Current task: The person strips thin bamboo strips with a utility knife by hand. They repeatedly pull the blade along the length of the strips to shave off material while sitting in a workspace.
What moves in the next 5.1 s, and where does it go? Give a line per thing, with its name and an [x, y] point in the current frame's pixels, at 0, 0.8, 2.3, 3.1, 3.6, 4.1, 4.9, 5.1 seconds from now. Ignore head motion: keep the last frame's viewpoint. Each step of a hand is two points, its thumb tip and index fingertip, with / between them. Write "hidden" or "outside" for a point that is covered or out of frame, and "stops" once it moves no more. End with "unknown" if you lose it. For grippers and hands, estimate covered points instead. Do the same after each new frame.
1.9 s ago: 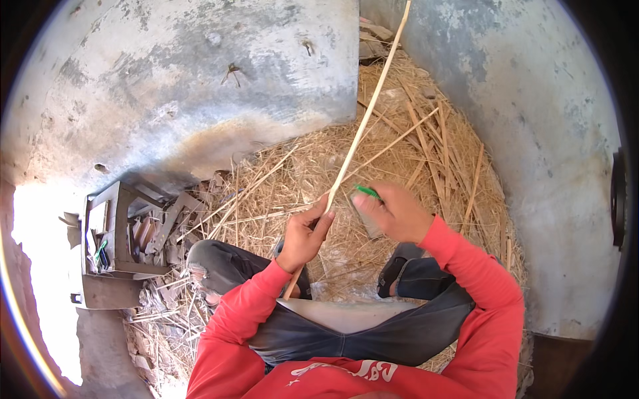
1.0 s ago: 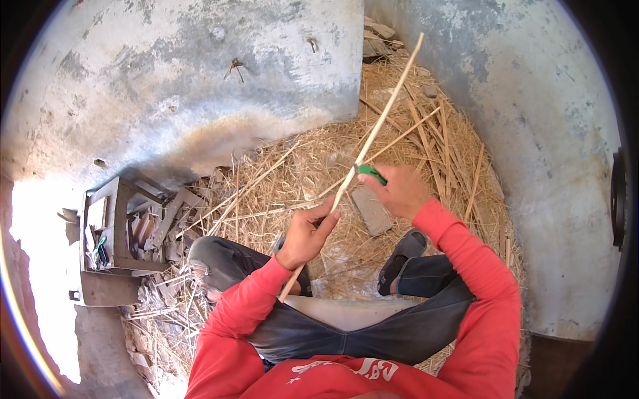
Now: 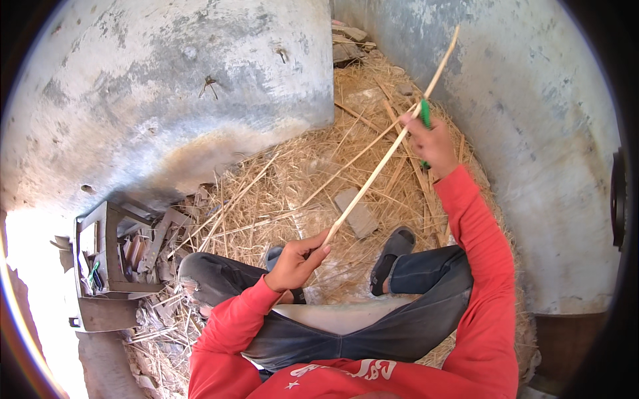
long thin bamboo strip: [371, 179] [352, 159] [360, 185] [342, 160] [324, 167] [326, 168] [333, 181] [361, 195]
green utility knife: [425, 122] [356, 189] [453, 124] [355, 193] [339, 190] [376, 151] [356, 172] [432, 118]
left hand: [328, 250]/[332, 229] [324, 232]/[330, 212] [324, 249]/[333, 232] [323, 227]/[325, 207] [315, 220]/[315, 200] [311, 224]/[317, 203] [316, 231]/[319, 211] [315, 263]/[321, 243]
right hand: [413, 113]/[403, 125] [333, 203]/[350, 190] [455, 101]/[447, 121] [342, 200]/[354, 201] [327, 194]/[340, 188] [368, 156]/[372, 156] [346, 177]/[355, 174] [430, 108]/[432, 118]

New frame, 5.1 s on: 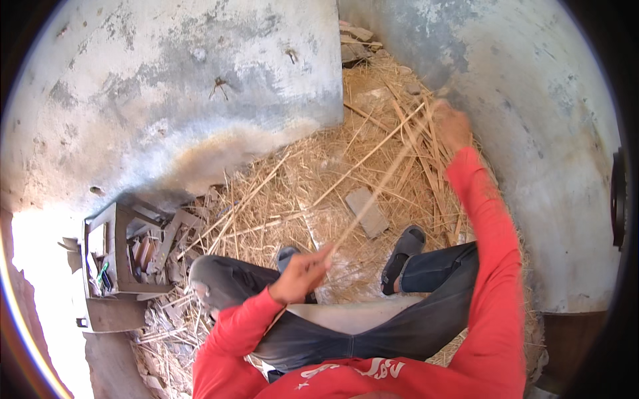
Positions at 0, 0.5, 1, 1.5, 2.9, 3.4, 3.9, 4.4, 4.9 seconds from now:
long thin bamboo strip: [374, 195] [354, 164] [355, 170] [355, 175] [350, 168] [347, 172] [347, 176] [349, 177] [381, 186]
green utility knife: [442, 118] [382, 160] [355, 209] [358, 207] [351, 211] [350, 210] [350, 211] [351, 211] [437, 122]
left hand: [329, 263]/[335, 243] [328, 230]/[338, 212] [329, 231]/[336, 212] [332, 237]/[335, 216] [326, 231]/[329, 212] [322, 233]/[329, 214] [322, 233]/[330, 215] [321, 233]/[331, 218] [331, 255]/[344, 242]
right hand: [440, 108]/[442, 118] [374, 171]/[379, 164] [351, 206]/[363, 200] [355, 205]/[363, 199] [343, 216]/[357, 207] [342, 214]/[351, 205] [345, 206]/[350, 198] [341, 221]/[347, 207] [436, 105]/[437, 111]

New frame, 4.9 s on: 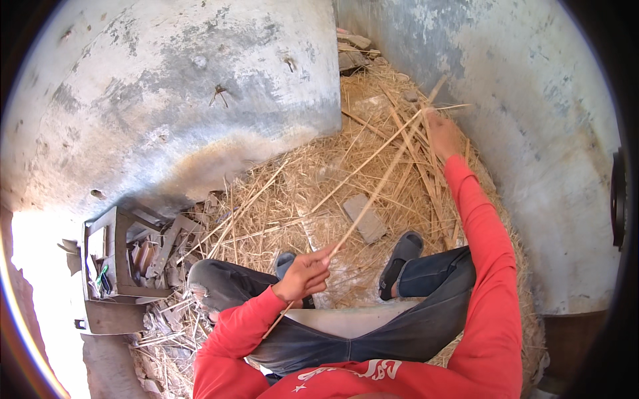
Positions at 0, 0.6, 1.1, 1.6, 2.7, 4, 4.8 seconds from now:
long thin bamboo strip: [376, 192] [347, 173] [350, 187] [361, 199] [374, 191] [371, 204] [371, 171]
green utility knife: [432, 128] [355, 213] [373, 165] [414, 131] [412, 147] hidden [402, 142]
left hand: [327, 260]/[340, 247] [318, 231]/[334, 218] [321, 238]/[335, 226] [320, 257]/[336, 248] [341, 249]/[355, 241] [323, 274]/[335, 267] [339, 242]/[348, 231]
right hand: [431, 111]/[432, 116] [347, 213]/[358, 209] [366, 170]/[376, 181] [417, 125]/[418, 140] [400, 129]/[391, 147] [479, 121]/[482, 131] [384, 145]/[381, 153]

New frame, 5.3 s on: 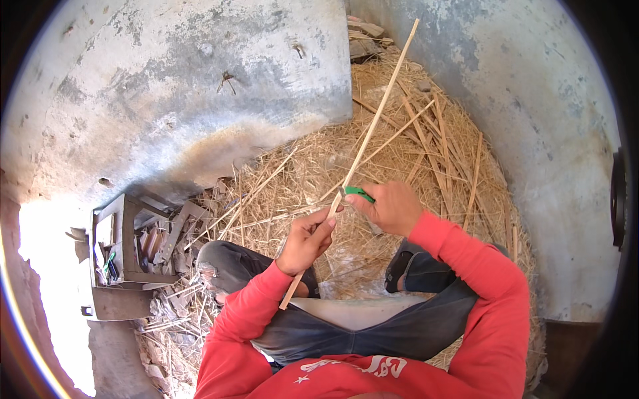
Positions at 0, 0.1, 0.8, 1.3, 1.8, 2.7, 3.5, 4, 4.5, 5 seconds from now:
long thin bamboo strip: [355, 165] [352, 165] [358, 153] [365, 158] [359, 167] [350, 159] [360, 170] [391, 182] [384, 194] [339, 191]
green utility knife: [361, 194] [360, 189] [398, 148] [386, 166] [381, 156] [370, 184] [399, 133] [457, 118] [424, 140] [362, 206]
left hand: [333, 221]/[342, 207] [331, 217]/[340, 205] [328, 225]/[339, 211] [338, 221]/[343, 202] [333, 233]/[337, 211] [325, 230]/[329, 204] [327, 246]/[333, 224] [337, 259]/[346, 235] [344, 251]/[361, 239] [329, 221]/[340, 209]
right hand: [350, 200]/[361, 196] [348, 196]/[360, 191] [377, 152]/[377, 158] [366, 167]/[368, 176] [369, 164]/[374, 163] [357, 188]/[365, 184] [393, 133]/[395, 132] [452, 95]/[438, 108] [417, 120]/[410, 139] [351, 211]/[364, 210]

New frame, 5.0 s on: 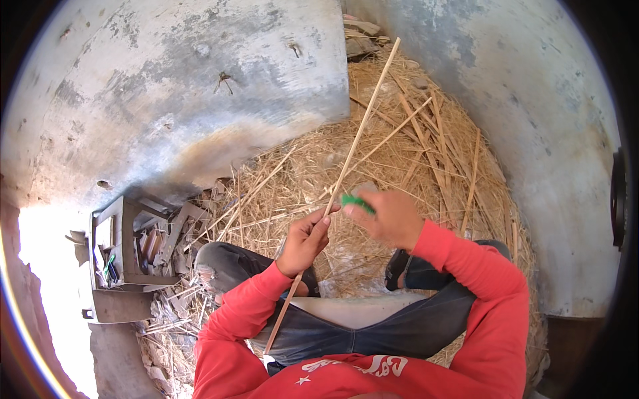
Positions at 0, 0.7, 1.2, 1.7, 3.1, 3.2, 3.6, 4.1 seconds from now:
long thin bamboo strip: [336, 190] [369, 199] [343, 190] [342, 197] [361, 205] [354, 209] [339, 209] [346, 221]
green utility knife: [359, 203] [470, 121] [376, 163] [362, 191] [416, 126] [403, 138] [364, 198] [421, 126]
left hand: [327, 219]/[338, 208] [337, 251]/[348, 239] [332, 227]/[339, 211] [332, 236]/[338, 218] [347, 240]/[356, 222] [345, 236]/[354, 219] [336, 226]/[342, 208] [332, 244]/[342, 231]
right hand: [349, 209]/[362, 208] [470, 100]/[466, 112] [367, 168]/[375, 173] [353, 195]/[366, 200] [393, 132]/[396, 143] [379, 146]/[386, 153] [352, 202]/[367, 202] [411, 125]/[422, 138]

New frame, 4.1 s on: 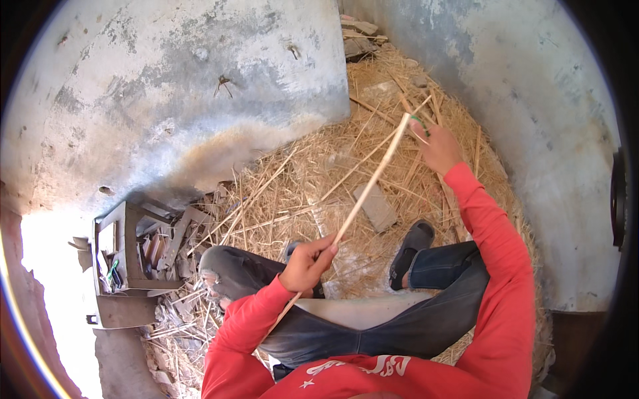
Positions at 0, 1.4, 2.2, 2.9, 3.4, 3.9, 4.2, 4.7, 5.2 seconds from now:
long thin bamboo strip: [347, 221] [345, 205] [352, 209] [350, 206] [339, 207] [335, 213] [336, 207] [336, 203] [357, 201]
green utility knife: [419, 125] [394, 148] [392, 150] [389, 150] [358, 202] [359, 201] [359, 199] [355, 206] [397, 145]
left hand: [334, 246]/[343, 232] [338, 237]/[341, 216] [338, 244]/[339, 224] [336, 240]/[338, 222] [333, 238]/[333, 219] [330, 237]/[329, 219] [332, 236]/[332, 218] [333, 228]/[330, 214] [346, 239]/[346, 219]
right hand: [409, 124]/[420, 136] [391, 150]/[393, 155] [383, 149]/[401, 165] [380, 146]/[384, 155] [348, 202]/[353, 202] [350, 194]/[359, 200] [349, 191]/[359, 198] [344, 203]/[357, 207] [377, 145]/[378, 153]

